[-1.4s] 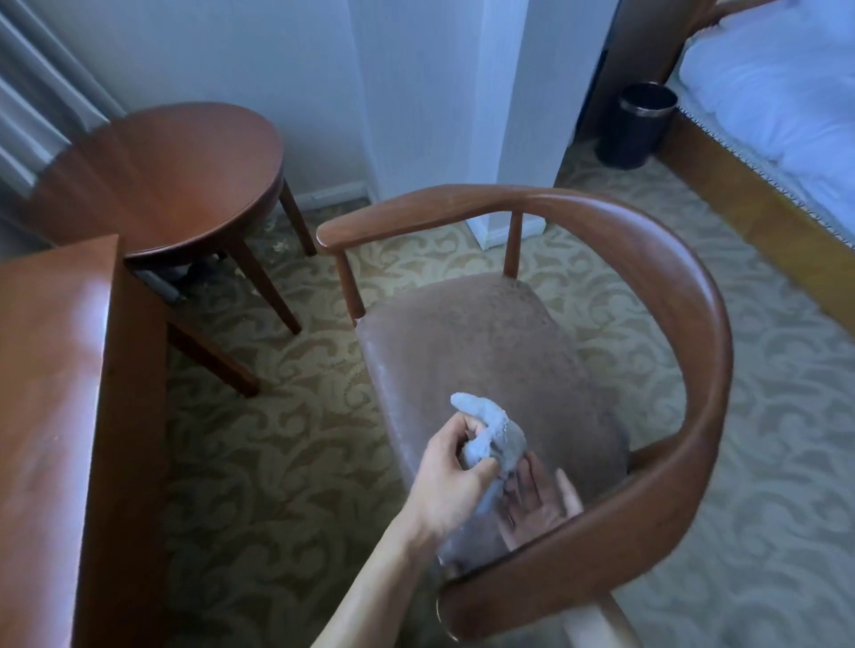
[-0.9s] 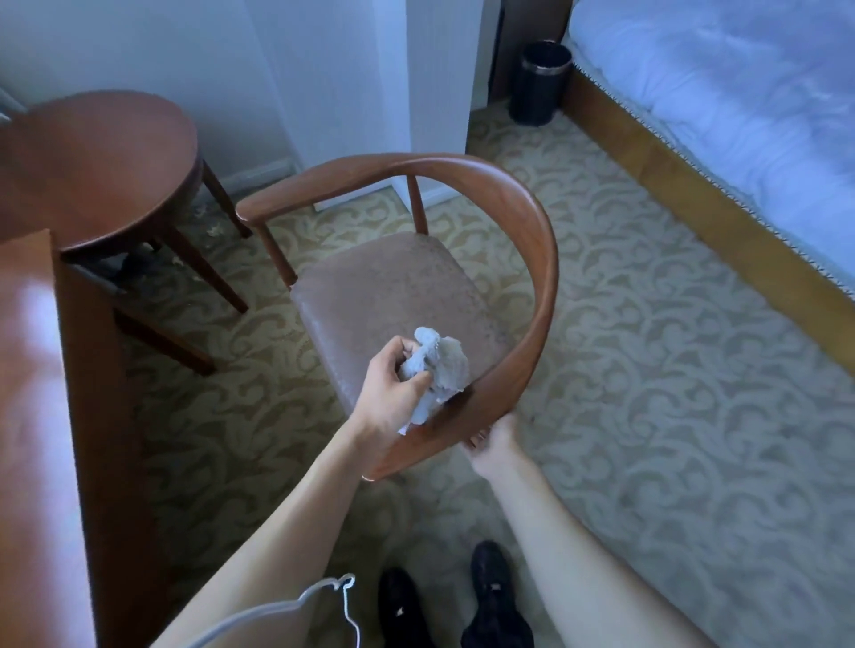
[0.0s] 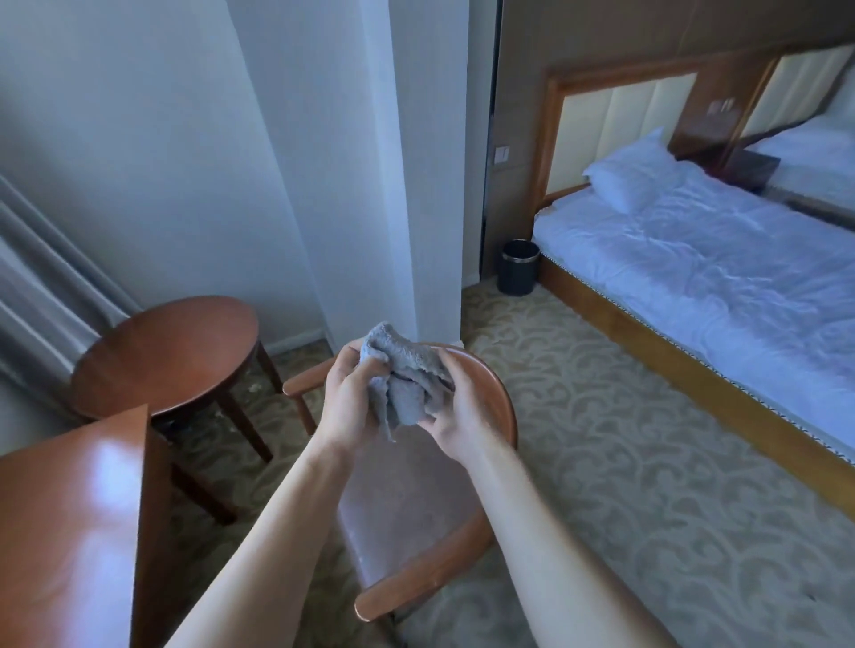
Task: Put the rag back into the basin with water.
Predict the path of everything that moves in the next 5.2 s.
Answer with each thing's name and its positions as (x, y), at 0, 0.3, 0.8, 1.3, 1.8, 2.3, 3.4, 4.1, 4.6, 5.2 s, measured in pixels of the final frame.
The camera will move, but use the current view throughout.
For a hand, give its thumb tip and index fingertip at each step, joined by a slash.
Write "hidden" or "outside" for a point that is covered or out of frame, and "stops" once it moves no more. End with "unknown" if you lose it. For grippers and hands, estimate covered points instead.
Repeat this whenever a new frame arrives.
gray rag: (405, 379) (362, 317) (20, 279) hidden hidden hidden hidden hidden hidden hidden
left hand: (388, 368)/(388, 354) (322, 299)/(340, 305) outside unknown
right hand: (432, 357)/(415, 360) (390, 291)/(379, 293) (70, 211)/(52, 207) unknown

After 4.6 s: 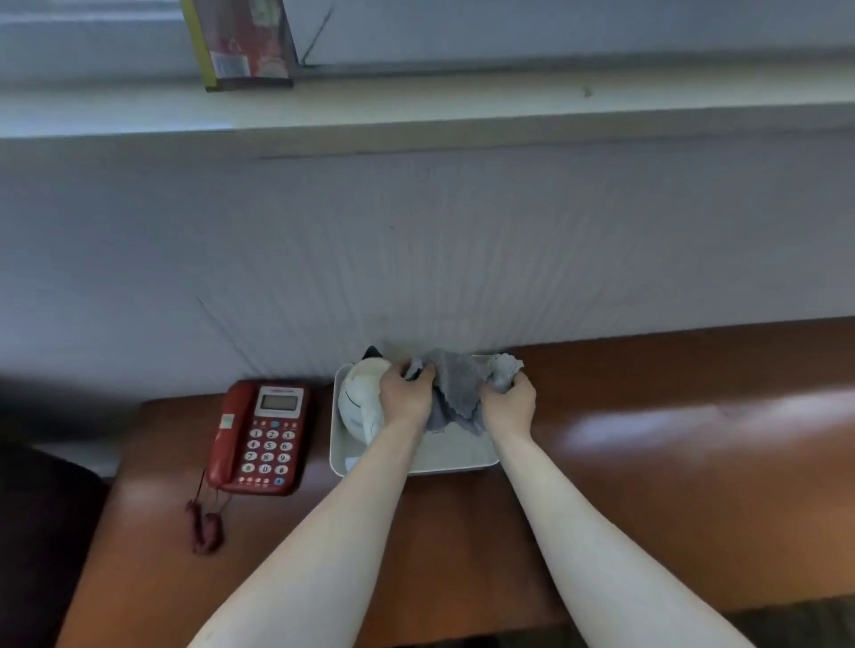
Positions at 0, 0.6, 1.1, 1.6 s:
gray rag: (458, 386) (455, 396) (460, 403) (455, 411)
left hand: (427, 367)/(424, 367) (430, 398)/(429, 387) (437, 400)/(425, 387) (448, 431)/(436, 408)
right hand: (484, 388)/(489, 377) (473, 392)/(472, 395) (475, 412)/(478, 413) (467, 437)/(473, 434)

